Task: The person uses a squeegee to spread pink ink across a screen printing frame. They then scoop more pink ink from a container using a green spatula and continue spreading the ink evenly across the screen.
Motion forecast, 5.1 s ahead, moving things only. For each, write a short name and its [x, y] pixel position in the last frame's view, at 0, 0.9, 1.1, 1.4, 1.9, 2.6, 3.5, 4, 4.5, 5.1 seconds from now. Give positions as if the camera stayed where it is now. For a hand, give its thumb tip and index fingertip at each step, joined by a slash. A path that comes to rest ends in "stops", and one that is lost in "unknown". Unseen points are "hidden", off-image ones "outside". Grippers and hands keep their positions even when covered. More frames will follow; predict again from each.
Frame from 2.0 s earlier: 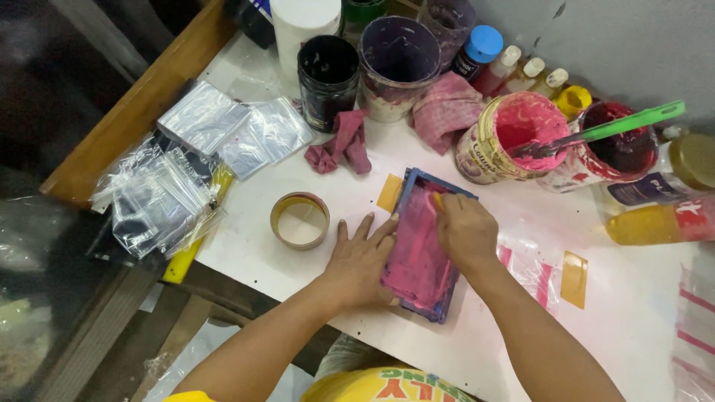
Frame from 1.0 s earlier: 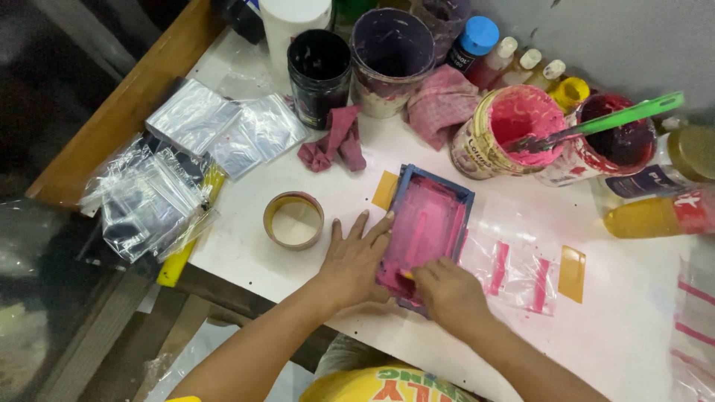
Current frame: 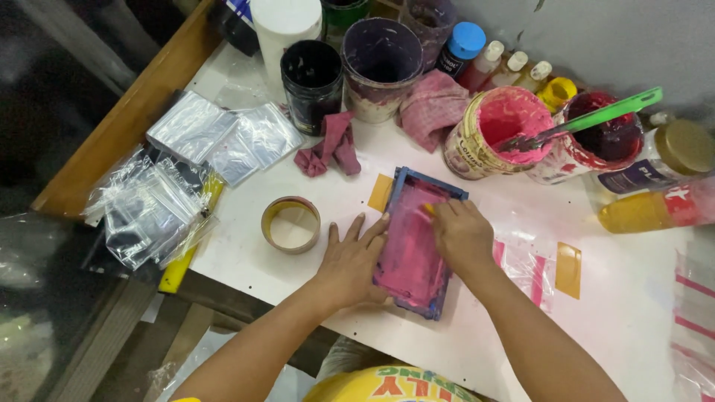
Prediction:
small orange squeegee: [431, 209] [426, 198] [404, 236] [391, 285] [391, 294] [418, 309] stops
blue screen printing frame: [420, 243] [420, 243] [420, 243] [420, 243] [420, 243] [427, 248] [431, 273] stops
tub of pink ink: [499, 133] [499, 133] [499, 133] [499, 133] [499, 133] [499, 133] [520, 138] [506, 210] [490, 232] [491, 232]
green spatula: [581, 122] [581, 122] [581, 122] [581, 122] [581, 122] [581, 122] [597, 157] [604, 267] [575, 305] [550, 327]
left hand: [387, 300]/[386, 237] [394, 301]/[388, 230] [391, 301]/[385, 232] [389, 305]/[384, 232] [360, 303]/[383, 234] [410, 210]/[406, 176] [463, 118]/[471, 113] [436, 164]/[466, 160] [421, 192]/[473, 187] [434, 186]/[461, 180]
right hand: [435, 217]/[436, 214] [435, 199]/[430, 201] [416, 240]/[410, 237] [399, 290]/[396, 285] [389, 307]/[400, 301] [529, 223]/[535, 206] [589, 185]/[542, 157] [604, 288]/[540, 234] [558, 311]/[528, 260] [544, 335]/[539, 317]

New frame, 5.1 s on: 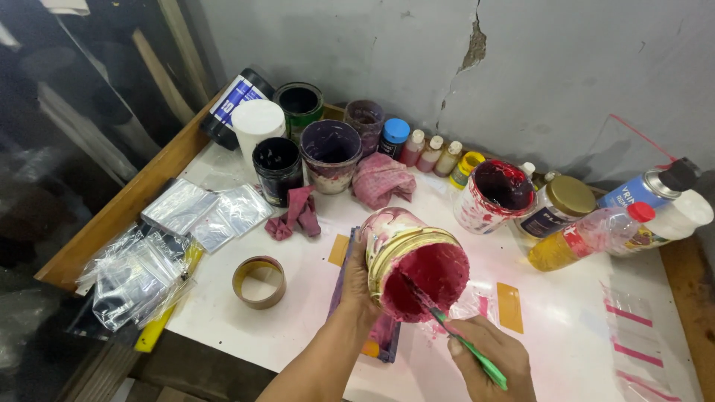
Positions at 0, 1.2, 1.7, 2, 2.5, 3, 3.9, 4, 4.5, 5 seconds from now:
tub of pink ink: [414, 266] [409, 271] [402, 267] [402, 267] [406, 263] [399, 256] [414, 255] stops
green spatula: [455, 333] [458, 321] [490, 314] [506, 323] [504, 319] [453, 291] [469, 286] stops
red-capped plastic bottle of yellow liquid: [589, 237] [589, 237] [589, 237] [589, 237] [589, 237] [589, 237] [537, 252] [548, 257] [541, 265] [546, 269]
left hand: [364, 231]/[391, 228] [363, 234]/[381, 233] [354, 232]/[396, 231] [357, 233]/[385, 228] [364, 230]/[383, 225] [359, 226]/[386, 220] [367, 225]/[397, 221] [367, 225]/[399, 220] [370, 228]/[404, 225] [372, 229]/[404, 222]
right hand: [451, 340]/[445, 325] [464, 332]/[461, 319] [513, 321]/[505, 314] [533, 337]/[525, 325] [527, 332]/[519, 322] [483, 328]/[509, 281] [545, 246]/[546, 228] [542, 258]/[538, 232] [539, 260]/[522, 236] [535, 267]/[520, 239]

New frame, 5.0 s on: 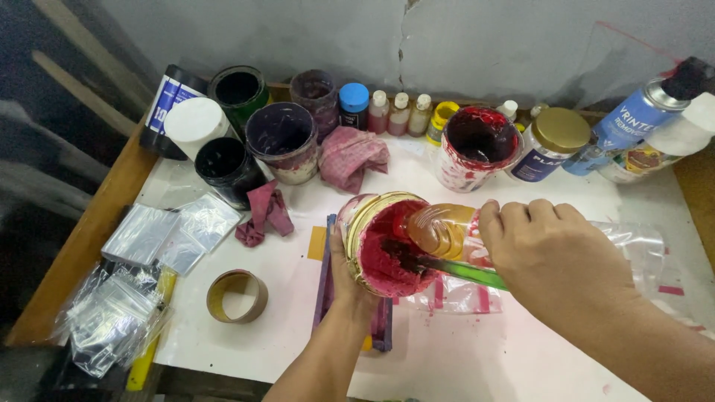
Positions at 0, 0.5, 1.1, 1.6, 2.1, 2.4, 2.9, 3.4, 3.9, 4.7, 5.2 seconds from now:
green spatula: [452, 268] [453, 267] [459, 263] [454, 262] [441, 286] [449, 284] [433, 287] [442, 274] [423, 293] [421, 295] [418, 298]
red-capped plastic bottle of yellow liquid: [525, 241] [525, 242] [577, 165] [586, 175] [582, 180] stops
left hand: [335, 223]/[372, 206] [334, 221]/[372, 205] [344, 214]/[379, 201] [331, 211]/[366, 193] [337, 225]/[369, 217] [331, 225]/[361, 219] [330, 222]/[360, 212] [330, 225]/[361, 218] [326, 221]/[356, 213] [327, 227]/[357, 215] [322, 230]/[351, 219]
right hand: [516, 236]/[496, 207] [524, 241]/[502, 211] [545, 199]/[582, 164] [547, 188]/[588, 178] [454, 300]/[448, 285] [454, 294]/[451, 286] [443, 291]/[435, 285] [445, 281]/[442, 271] [431, 301]/[426, 291] [426, 297]/[418, 287] [425, 304]/[419, 294]

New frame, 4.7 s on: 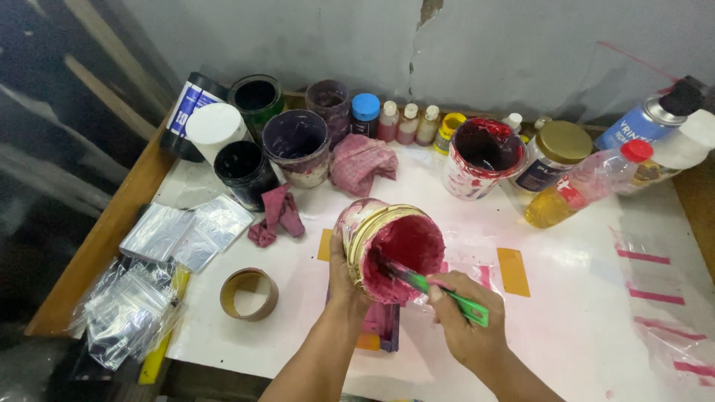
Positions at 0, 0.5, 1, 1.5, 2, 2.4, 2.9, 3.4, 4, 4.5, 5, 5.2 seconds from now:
green spatula: [431, 289] [428, 292] [434, 287] [438, 288] [445, 282] [448, 273] [434, 291] [449, 290] [426, 293] [439, 285] [439, 279] [414, 283]
left hand: [339, 225]/[368, 215] [334, 228]/[361, 219] [331, 226]/[359, 216] [334, 227]/[352, 219] [331, 227]/[356, 217] [332, 226]/[355, 217] [328, 225]/[353, 215] [326, 228]/[352, 215] [334, 226]/[360, 220] [339, 227]/[370, 218] [330, 224]/[362, 217] [331, 222]/[362, 214]
right hand: [435, 291]/[428, 282] [435, 298]/[430, 288] [442, 295]/[436, 284] [444, 291]/[438, 287] [459, 286]/[448, 275] [457, 279]/[449, 270] [440, 293]/[432, 287] [466, 298]/[455, 289] [426, 306]/[419, 294] [440, 297]/[434, 281] [443, 291]/[438, 278] [425, 292]/[417, 277]

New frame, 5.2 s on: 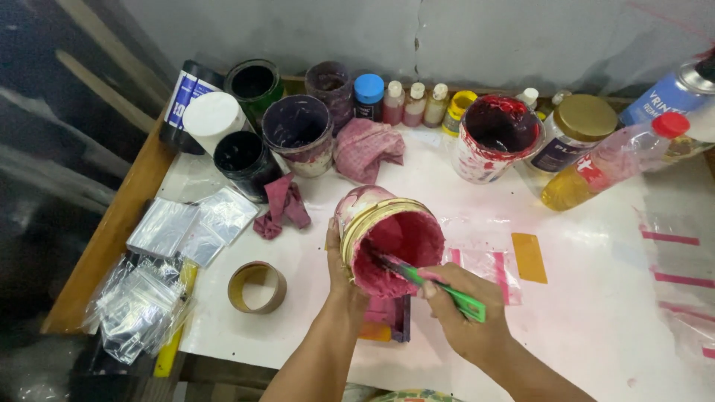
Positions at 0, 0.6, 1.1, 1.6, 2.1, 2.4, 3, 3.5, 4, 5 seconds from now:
tub of pink ink: [390, 241] [380, 238] [374, 236] [378, 236] [386, 239] [384, 238] [381, 238] [384, 240] stops
green spatula: [425, 281] [432, 283] [435, 291] [430, 281] [409, 287] [414, 286] [408, 290] [435, 280] [423, 289] [417, 287]
left hand: [336, 217]/[369, 207] [333, 219]/[369, 203] [340, 211]/[364, 194] [338, 214]/[362, 196] [339, 215]/[371, 199] [337, 215]/[358, 194] [335, 214]/[354, 198] [340, 216]/[366, 206] [339, 214]/[375, 205] [337, 216]/[361, 211]
right hand: [436, 290]/[428, 275] [439, 299]/[433, 284] [444, 311]/[437, 293] [446, 290]/[437, 276] [418, 304]/[397, 292] [434, 305]/[404, 294] [415, 307]/[400, 301] [436, 298]/[427, 281] [428, 311]/[414, 299] [423, 301]/[407, 294]

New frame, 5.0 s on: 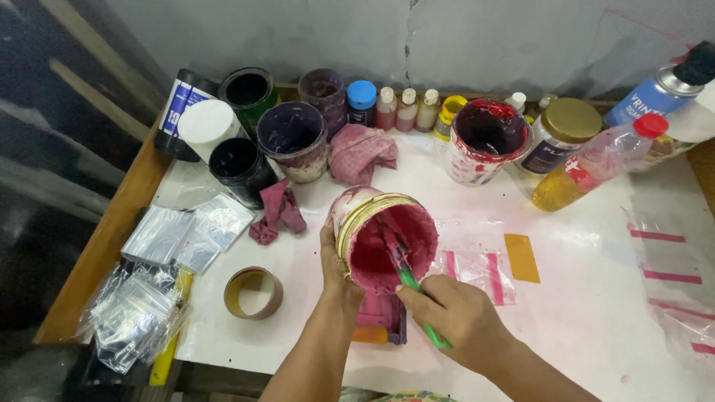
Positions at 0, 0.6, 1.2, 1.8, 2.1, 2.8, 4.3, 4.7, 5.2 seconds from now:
green spatula: [412, 286] [406, 290] [417, 288] [457, 279] [458, 274] [451, 279] [449, 286] [459, 272] [480, 291]
right hand: [418, 299]/[402, 293] [419, 312]/[398, 302] [418, 305]/[409, 292] [466, 290]/[460, 279] [471, 270]/[465, 270] [456, 289]/[450, 281] [460, 284]/[448, 279] [486, 272]/[471, 270] [501, 304]/[489, 286]

